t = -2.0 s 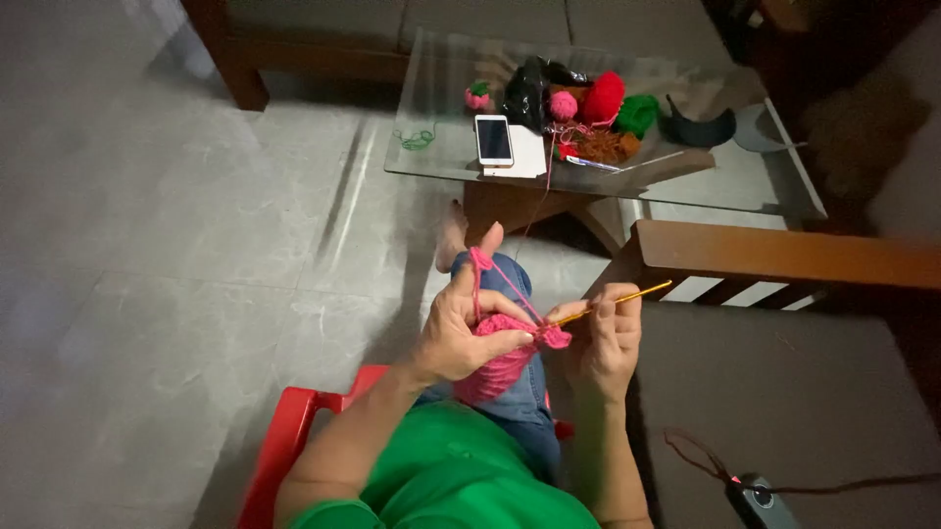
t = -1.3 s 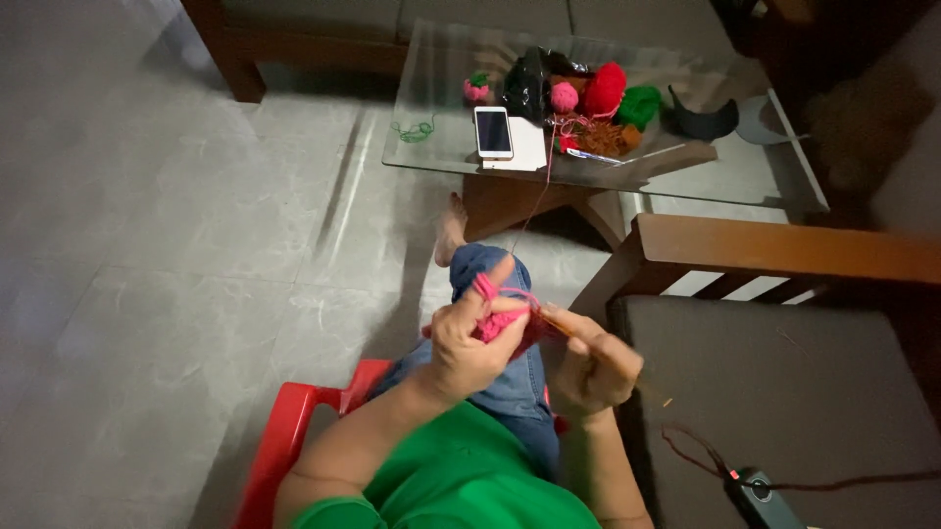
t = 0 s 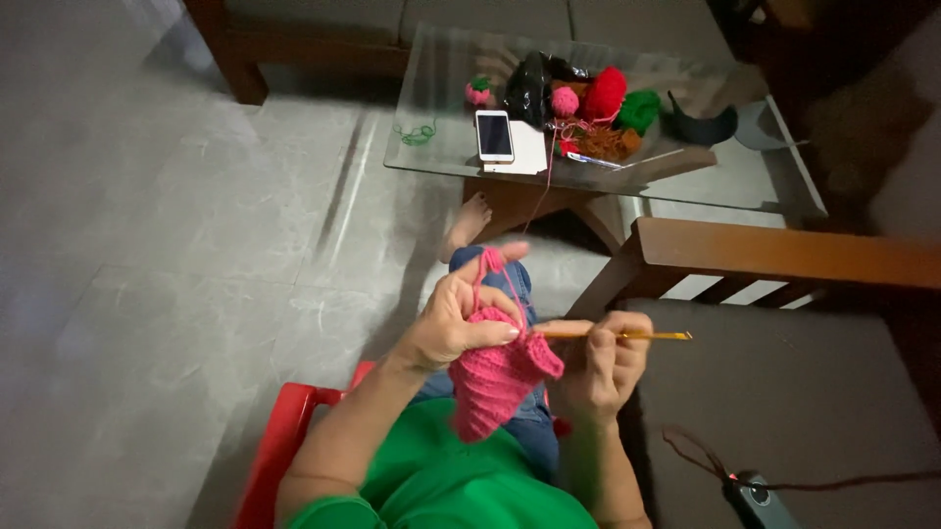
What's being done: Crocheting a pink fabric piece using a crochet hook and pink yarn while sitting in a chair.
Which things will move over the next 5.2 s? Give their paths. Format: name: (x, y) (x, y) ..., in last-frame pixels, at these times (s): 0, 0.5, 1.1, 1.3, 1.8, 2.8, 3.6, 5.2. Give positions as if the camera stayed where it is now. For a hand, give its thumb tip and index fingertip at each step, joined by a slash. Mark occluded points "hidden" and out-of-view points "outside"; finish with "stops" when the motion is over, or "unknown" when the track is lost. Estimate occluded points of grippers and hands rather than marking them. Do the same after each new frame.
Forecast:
pink crocheted fabric piece: (497, 376) (511, 341) (509, 359) (509, 361) (517, 369) (508, 352) (473, 389) (482, 323)
gold crochet hook: (615, 335) (575, 347) (613, 343) (621, 339) (591, 332) (588, 348) (606, 336) (511, 248)
left hand: (523, 348)/(525, 254) (536, 315)/(525, 283) (527, 324)/(480, 222) (535, 328)/(540, 290) (532, 335)/(518, 252) (524, 304)/(502, 237) (512, 366)/(551, 319) (468, 258)/(464, 258)
right hand: (603, 327)/(597, 348) (536, 334)/(537, 332) (605, 331)/(593, 336) (612, 325)/(600, 338) (576, 322)/(576, 325) (567, 344)/(570, 333) (597, 331)/(596, 338) unknown

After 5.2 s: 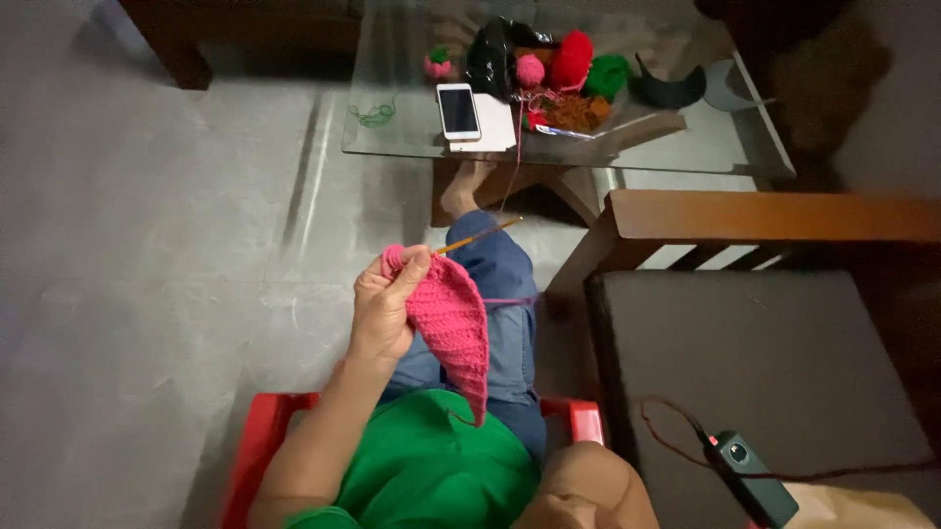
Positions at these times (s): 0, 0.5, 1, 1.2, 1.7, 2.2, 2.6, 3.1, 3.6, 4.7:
pink crocheted fabric piece: (448, 320) (450, 320) (462, 326) (464, 329) (463, 362) (484, 346) (478, 352) (468, 352) (469, 360) (496, 338)
gold crochet hook: (473, 238) (476, 240) (492, 247) (499, 253) (532, 294) (555, 284) (540, 338) (556, 277) (575, 288) (536, 340)
left hand: (428, 253)/(425, 253) (429, 254)/(426, 253) (441, 261)/(437, 260) (447, 268)/(442, 266) (481, 304)/(477, 297) (508, 311)/(480, 248) (508, 314)/(487, 246) (498, 317)/(503, 290) (488, 329)/(492, 302) (516, 302)/(491, 241)

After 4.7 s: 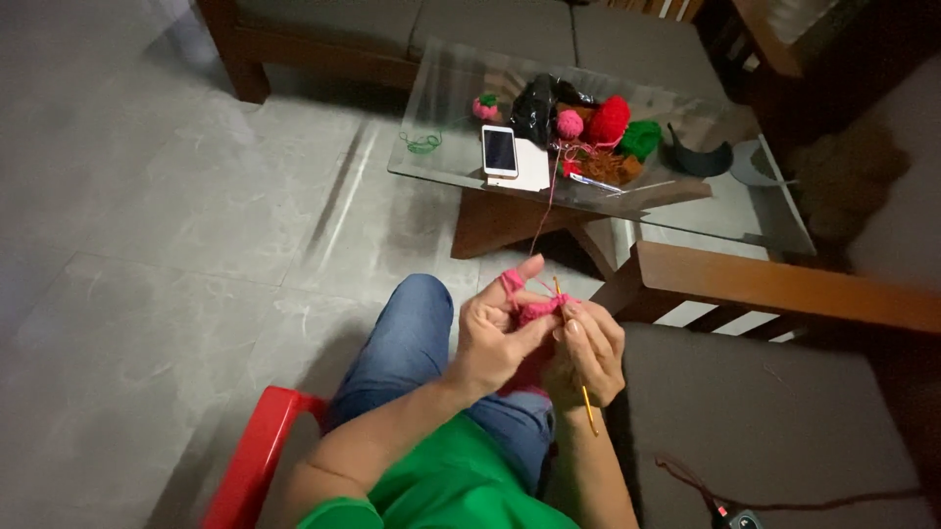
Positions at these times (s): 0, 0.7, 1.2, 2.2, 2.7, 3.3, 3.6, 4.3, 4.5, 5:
pink crocheted fabric piece: (535, 353) (490, 374) (515, 367) (528, 384) (536, 364) (514, 370) (525, 382) (585, 398) (572, 405) (531, 330)
gold crochet hook: (576, 359) (600, 371) (600, 316) (612, 324) (587, 352) (633, 344) (617, 323) (644, 334) (621, 329) (582, 348)
left hand: (559, 320)/(541, 260) (527, 339)/(531, 265) (526, 335)/(547, 285) (553, 343)/(551, 247) (558, 336)/(534, 252) (546, 335)/(547, 276) (545, 344)/(552, 285) (525, 335)/(491, 343) (516, 337)/(537, 257) (559, 328)/(517, 238)
right hand: (552, 329)/(559, 328) (568, 343)/(560, 323) (597, 309)/(588, 312) (581, 321)/(583, 322) (560, 343)/(569, 341) (611, 330)/(603, 330) (612, 321)/(601, 323) (642, 332)/(634, 333) (617, 326)/(613, 326) (556, 337)/(565, 336)

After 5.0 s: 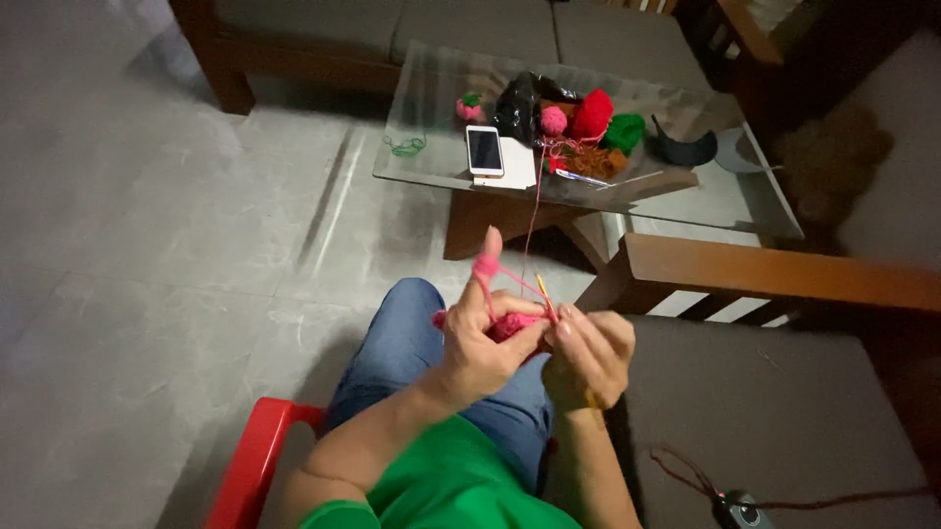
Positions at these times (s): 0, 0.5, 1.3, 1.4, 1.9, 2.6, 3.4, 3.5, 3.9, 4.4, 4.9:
pink crocheted fabric piece: (515, 326) (502, 361) (481, 385) (500, 368) (515, 371) (509, 353) (512, 348) (506, 355) (510, 366) (518, 361) (538, 370)
gold crochet hook: (568, 341) (603, 342) (600, 316) (594, 307) (596, 318) (603, 302) (559, 373) (554, 356) (610, 364) (585, 319) (591, 322)
left hand: (543, 322)/(496, 235) (532, 319)/(483, 208) (523, 352)/(539, 280) (527, 330)/(524, 262) (537, 326)/(515, 254) (531, 330)/(529, 279) (521, 309)/(520, 267) (530, 314)/(521, 260) (536, 335)/(530, 269) (527, 322)/(527, 282) (530, 340)/(525, 316)
right hand: (542, 332)/(550, 331) (576, 334)/(574, 322) (590, 313)/(581, 316) (583, 304)/(574, 307) (567, 313)/(566, 311) (602, 299)/(588, 299) (533, 337)/(537, 336) (531, 330)/(536, 330) (579, 352)/(566, 338) (571, 309)/(566, 313) (584, 313)/(578, 316)

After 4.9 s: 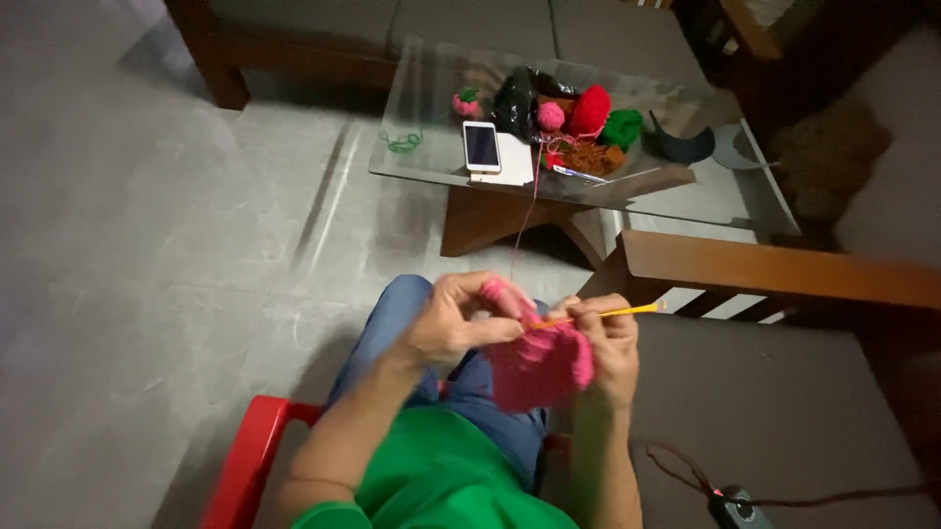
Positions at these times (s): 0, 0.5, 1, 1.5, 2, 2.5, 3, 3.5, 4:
pink crocheted fabric piece: (538, 366) (556, 383) (525, 343) (510, 359) (512, 377) (512, 378) (505, 361) (471, 372) (473, 378)
gold crochet hook: (591, 317) (592, 323) (570, 347) (620, 333) (598, 313) (574, 349) (594, 352) (610, 354) (616, 353)
left hand: (529, 336)/(525, 312) (524, 351)/(533, 262) (540, 323)/(501, 245) (532, 323)/(509, 238) (538, 333)/(537, 260) (542, 321)/(524, 256) (521, 307)/(508, 248) (515, 334)/(531, 288) (516, 347)/(530, 298)
right hand: (584, 309)/(578, 311) (583, 316)/(580, 318) (538, 335)/(552, 327) (601, 327)/(594, 319) (602, 310)/(589, 308) (538, 331)/(546, 327) (565, 340)/(565, 329) (579, 356)/(575, 341) (586, 350)/(585, 342)

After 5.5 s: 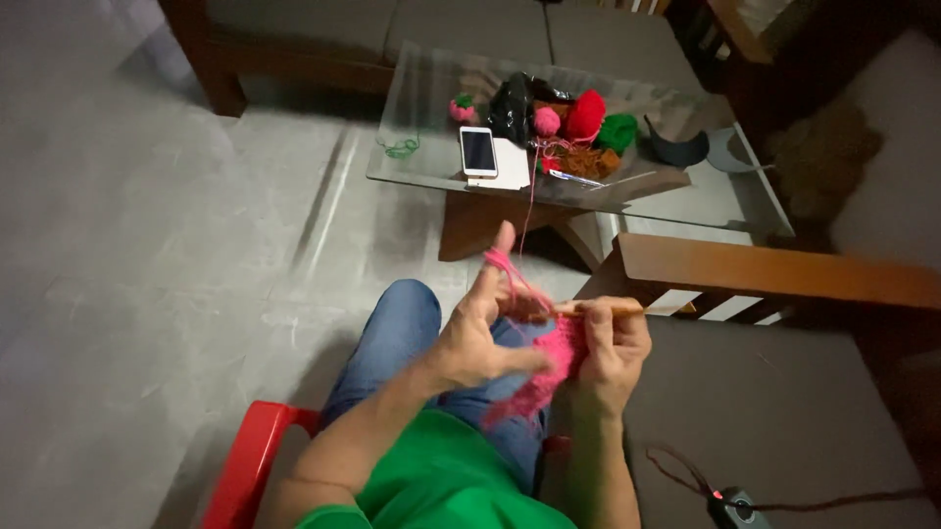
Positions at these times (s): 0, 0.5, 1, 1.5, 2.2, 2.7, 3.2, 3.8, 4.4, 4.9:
pink crocheted fabric piece: (544, 370) (529, 343) (505, 357) (494, 367) (511, 358) (497, 371) (499, 367) (526, 377) (558, 394) (520, 341)
gold crochet hook: (600, 310) (573, 342) (606, 312) (622, 314) (560, 362) (604, 366) (600, 310) (593, 312) (600, 313) (564, 347)
left hand: (552, 371)/(526, 255) (550, 325)/(513, 233) (538, 336)/(533, 259) (529, 334)/(533, 262) (527, 310)/(507, 246) (525, 325)/(518, 248) (516, 318)/(511, 259) (530, 319)/(528, 275) (505, 322)/(492, 292) (549, 319)/(483, 232)
right hand: (595, 302)/(588, 309) (552, 325)/(558, 324) (613, 308)/(598, 308) (613, 311)/(600, 312) (538, 341)/(541, 332) (567, 342)/(555, 332) (593, 305)/(591, 310) (583, 303)/(578, 311) (596, 312)/(592, 312) (541, 330)/(545, 328)

